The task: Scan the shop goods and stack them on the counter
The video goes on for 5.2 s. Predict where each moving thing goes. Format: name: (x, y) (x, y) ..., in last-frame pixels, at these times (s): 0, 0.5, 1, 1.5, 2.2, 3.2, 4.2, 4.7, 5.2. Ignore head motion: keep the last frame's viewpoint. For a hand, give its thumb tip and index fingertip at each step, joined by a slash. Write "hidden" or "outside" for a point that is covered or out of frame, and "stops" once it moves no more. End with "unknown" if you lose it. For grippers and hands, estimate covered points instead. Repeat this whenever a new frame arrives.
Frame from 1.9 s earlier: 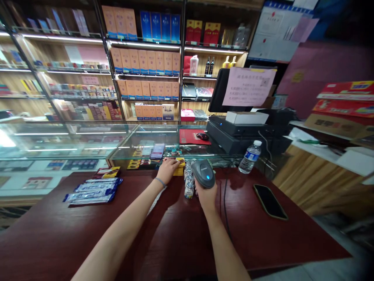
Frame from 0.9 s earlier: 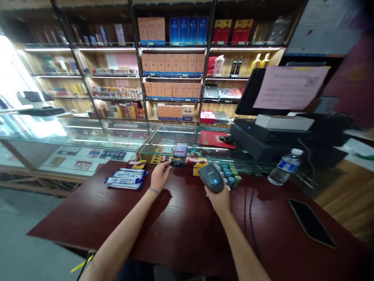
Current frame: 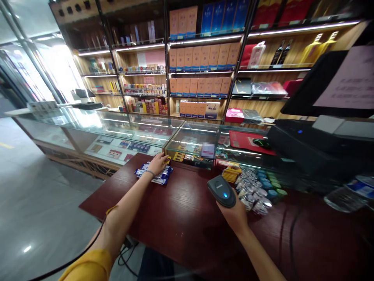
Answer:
gray barcode scanner: (222, 192) (222, 191) (227, 191) (217, 193) (234, 192) (285, 190) (248, 189) (223, 194) (225, 194)
yellow and red snack packet: (165, 158) (167, 159) (186, 160) (188, 165) (192, 163) (234, 162) (230, 162) stops
left hand: (166, 163)/(169, 157) (167, 163)/(169, 161) (178, 160)/(179, 159) (182, 168)/(182, 169) (187, 167)/(185, 165) (238, 168)/(240, 166) (169, 162)/(171, 157) (162, 161)/(165, 157) (162, 166)/(167, 162)
right hand: (218, 197)/(221, 190) (218, 197)/(221, 189) (222, 198)/(227, 188) (217, 202)/(220, 188) (229, 198)/(234, 186) (270, 191)/(276, 186) (237, 194)/(241, 191) (218, 199)/(222, 193) (219, 198)/(222, 194)

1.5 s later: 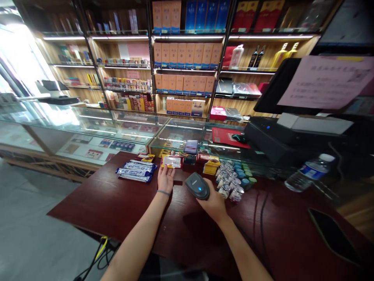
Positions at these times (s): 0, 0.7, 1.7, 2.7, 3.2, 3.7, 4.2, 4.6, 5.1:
gray barcode scanner: (198, 186) (212, 183) (253, 178) (224, 180) (202, 186) (205, 186) (206, 185) (208, 184) (211, 182)
yellow and red snack packet: (172, 162) (175, 159) (214, 157) (210, 157) stops
yellow and red snack packet: hidden hidden hidden hidden (148, 157) (148, 157) (148, 158) (148, 156) (169, 161)
left hand: (165, 164)/(166, 165) (170, 163)/(169, 162) (217, 161)/(219, 159) (152, 159)/(154, 155) (146, 159)/(149, 155) (146, 164)/(152, 159) (147, 165)/(151, 162) (144, 158)/(147, 154) (167, 164)/(165, 165)
right hand: (197, 194)/(200, 180) (208, 189)/(212, 178) (242, 180)/(247, 175) (215, 185)/(218, 182) (198, 191)/(201, 185) (199, 190)/(202, 186) (200, 191)/(204, 185) (203, 189)/(207, 183) (206, 187)/(211, 178)

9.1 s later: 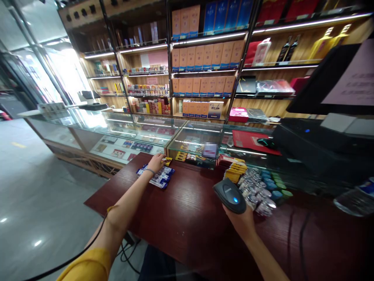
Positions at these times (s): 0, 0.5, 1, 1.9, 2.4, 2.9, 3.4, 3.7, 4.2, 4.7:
gray barcode scanner: hidden (231, 197) (228, 195) (223, 191) (227, 192) (257, 186) (283, 187) (291, 188) (294, 189) (282, 188)
yellow and red snack packet: (165, 160) (167, 160) (166, 157) (190, 166) (191, 166) (198, 166) (229, 149) (241, 160) (240, 160) (235, 159)
left hand: (164, 162)/(166, 157) (165, 165)/(169, 160) (162, 159)/(166, 156) (187, 170)/(185, 170) (188, 170)/(186, 170) (194, 168)/(193, 165) (225, 154)/(228, 149) (235, 164)/(246, 160) (234, 167)/(245, 163) (217, 166)/(221, 162)

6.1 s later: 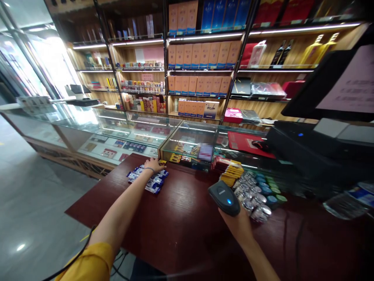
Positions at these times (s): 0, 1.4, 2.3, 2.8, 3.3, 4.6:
gray barcode scanner: (224, 198) (220, 200) (230, 198) (259, 196) (279, 197) hidden
yellow and red snack packet: (161, 162) (185, 169) (187, 167) (223, 155) (238, 164) (234, 164)
left hand: (166, 167)/(158, 161) (171, 170)/(185, 165) (188, 171)/(189, 167) (221, 159)/(218, 156) (244, 167)/(243, 167) (143, 187)/(146, 180)
right hand: (220, 205)/(222, 198) (219, 210)/(221, 202) (226, 207)/(229, 195) (249, 202)/(254, 191) (266, 199)/(269, 195) unknown

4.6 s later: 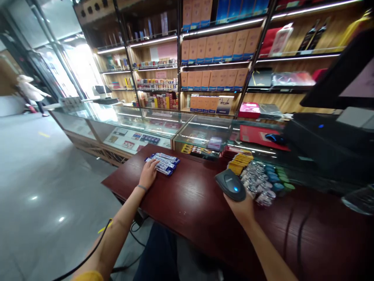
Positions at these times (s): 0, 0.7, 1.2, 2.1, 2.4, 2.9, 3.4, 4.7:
gray barcode scanner: hidden (224, 185) (229, 182) (225, 182) (254, 178) (283, 181) (278, 180) (226, 185)
blue and white stick packet: (159, 169) (160, 169) (185, 156) (200, 164) (203, 164) (220, 175) stops
left hand: (159, 168)/(161, 162) (158, 168)/(162, 165) (185, 155)/(182, 155) (201, 163)/(199, 158) (207, 165)/(204, 160) (223, 177)/(228, 179) (226, 179)/(233, 177) (161, 170)/(165, 167)

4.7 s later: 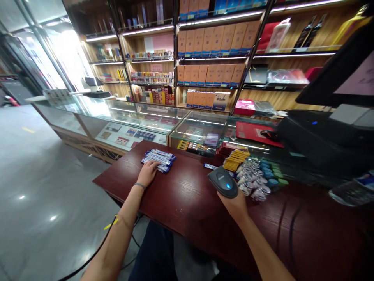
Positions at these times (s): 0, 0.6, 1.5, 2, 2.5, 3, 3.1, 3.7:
gray barcode scanner: (223, 182) (231, 180) (217, 181) (245, 181) (284, 181) (283, 180) (285, 180) hidden
blue and white stick packet: (155, 165) (182, 158) (193, 159) (207, 164) (221, 170) (221, 172) stops
left hand: (157, 167)/(161, 164) (182, 156)/(181, 152) (191, 164)/(192, 159) (202, 168)/(205, 164) (218, 173)/(224, 173) (218, 176)/(225, 175) (218, 175)/(226, 175) (177, 164)/(182, 159)
right hand: (216, 189)/(221, 177) (223, 185)/(230, 174) (217, 190)/(220, 182) unknown

